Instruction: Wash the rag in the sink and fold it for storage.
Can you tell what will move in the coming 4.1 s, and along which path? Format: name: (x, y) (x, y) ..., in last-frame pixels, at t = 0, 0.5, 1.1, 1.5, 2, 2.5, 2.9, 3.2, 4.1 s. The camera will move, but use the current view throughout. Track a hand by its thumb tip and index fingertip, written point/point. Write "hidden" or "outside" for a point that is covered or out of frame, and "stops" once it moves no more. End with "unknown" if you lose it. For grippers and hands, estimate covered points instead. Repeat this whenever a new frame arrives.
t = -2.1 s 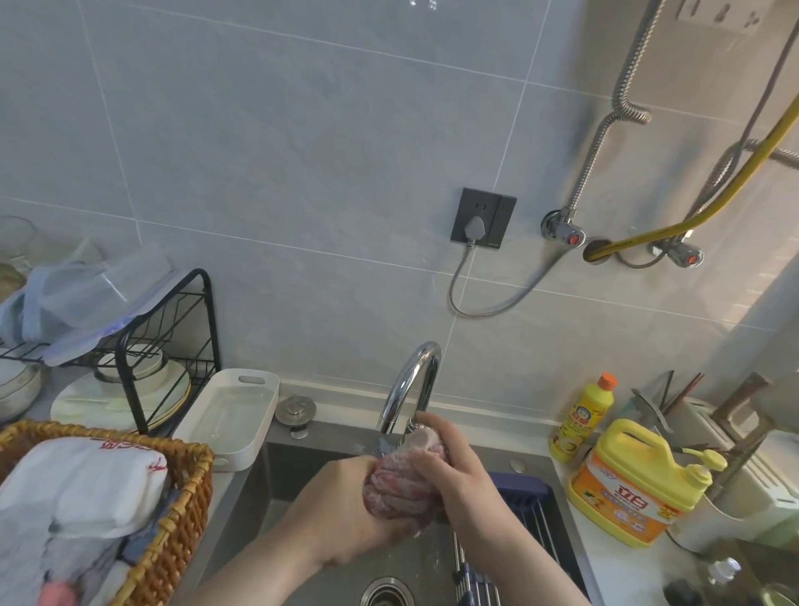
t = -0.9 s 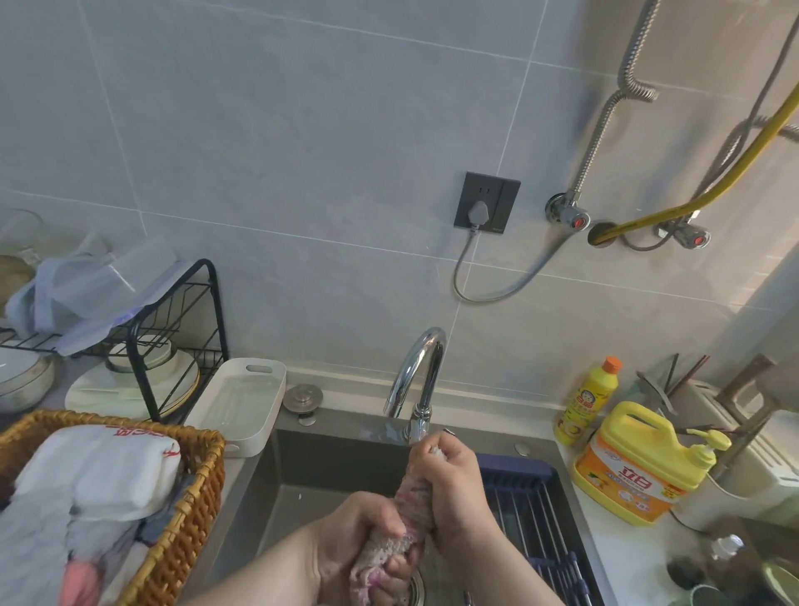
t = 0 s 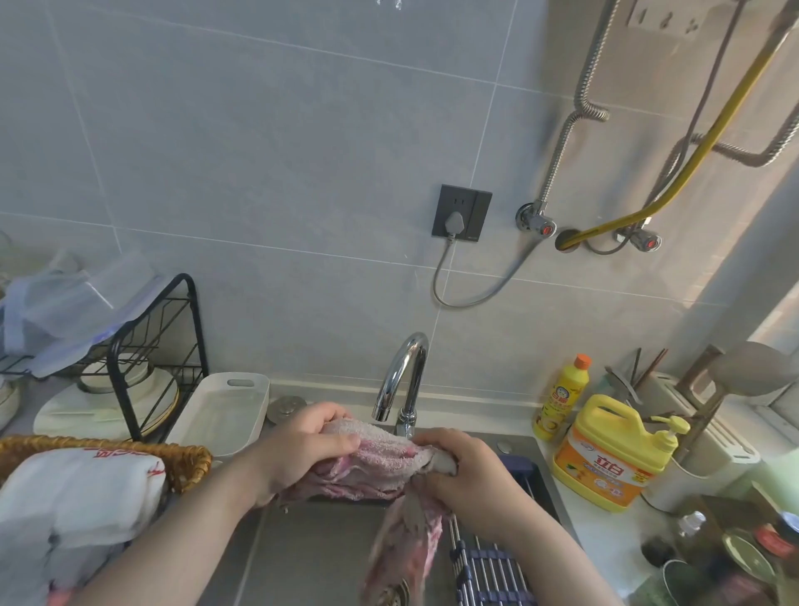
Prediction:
pink and white striped rag: (387, 481) (373, 468) (452, 535) outside outside outside outside outside (480, 590)
left hand: (364, 447)/(359, 428) (301, 363)/(340, 363) (401, 442)/(434, 472) (474, 600)/(488, 468) (487, 577)/(518, 511) (324, 462)/(343, 466) (321, 385)/(338, 405) (351, 334)/(352, 372) (336, 426)/(334, 408)
right hand: (414, 478)/(404, 445) (430, 420)/(403, 421) (529, 424)/(511, 472) (515, 599)/(490, 550) (554, 576)/(542, 582) (619, 555)/(601, 516) (624, 541)/(627, 524) (659, 490)/(651, 496) (651, 442)/(643, 427)

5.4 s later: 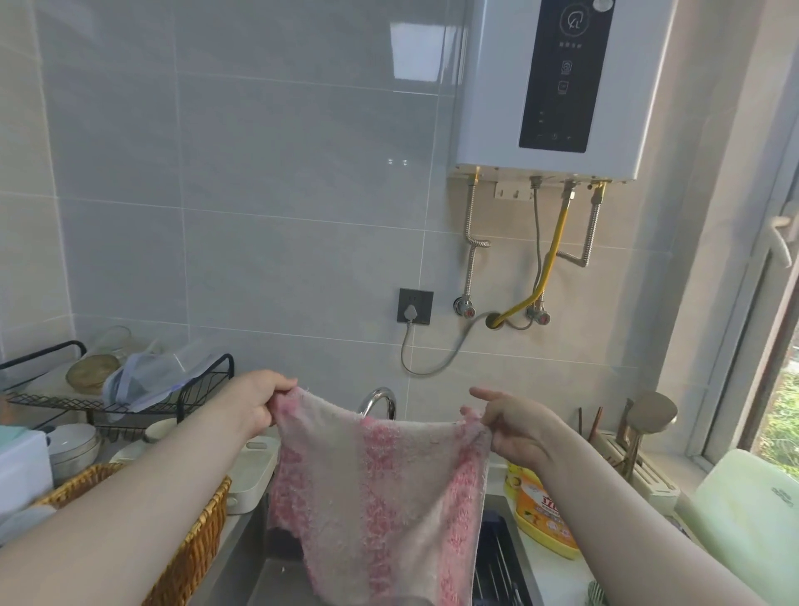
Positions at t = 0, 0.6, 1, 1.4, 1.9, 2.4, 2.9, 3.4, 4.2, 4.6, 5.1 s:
pink and white striped rag: (381, 506) (397, 524) (387, 506) (392, 467) (399, 494) (414, 485) (431, 479) (432, 465) (397, 445) (369, 450) (359, 432)
left hand: (296, 387)/(291, 382) (303, 392)/(312, 375) (295, 397)/(304, 394) (306, 350)/(296, 366) (402, 364)/(402, 356) (416, 371)/(426, 353) (415, 394)/(407, 368) (404, 354)/(399, 341) (349, 297)/(378, 322) (345, 395)/(369, 403) (336, 381)/(339, 378)
right hand: (483, 434)/(463, 396) (485, 475)/(471, 480) (500, 419)/(489, 399) (509, 384)/(503, 399) (429, 376)/(423, 371) (431, 357)/(418, 355) (457, 353)/(448, 337) (479, 348)/(468, 339) (410, 402)/(398, 380) (393, 407)/(373, 380) (393, 359)/(417, 356)

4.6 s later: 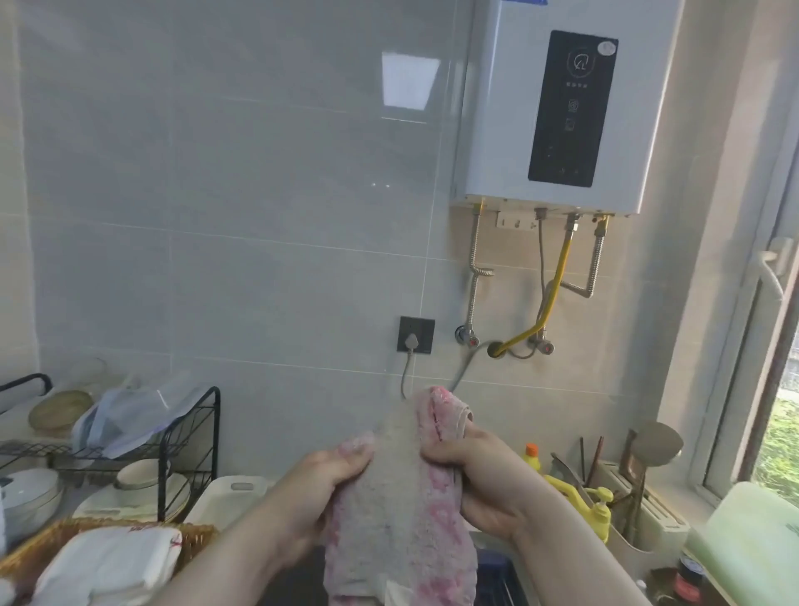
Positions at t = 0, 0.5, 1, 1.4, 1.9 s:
pink and white striped rag: (399, 512) (382, 488) (404, 453) (426, 522) outside
left hand: (372, 450)/(394, 455) (354, 429)/(357, 426) (363, 401)/(365, 403) (408, 451)/(408, 407) outside
right hand: (424, 462)/(400, 430) (417, 404)/(438, 398) (437, 410)/(438, 415) (476, 473)/(437, 487) outside

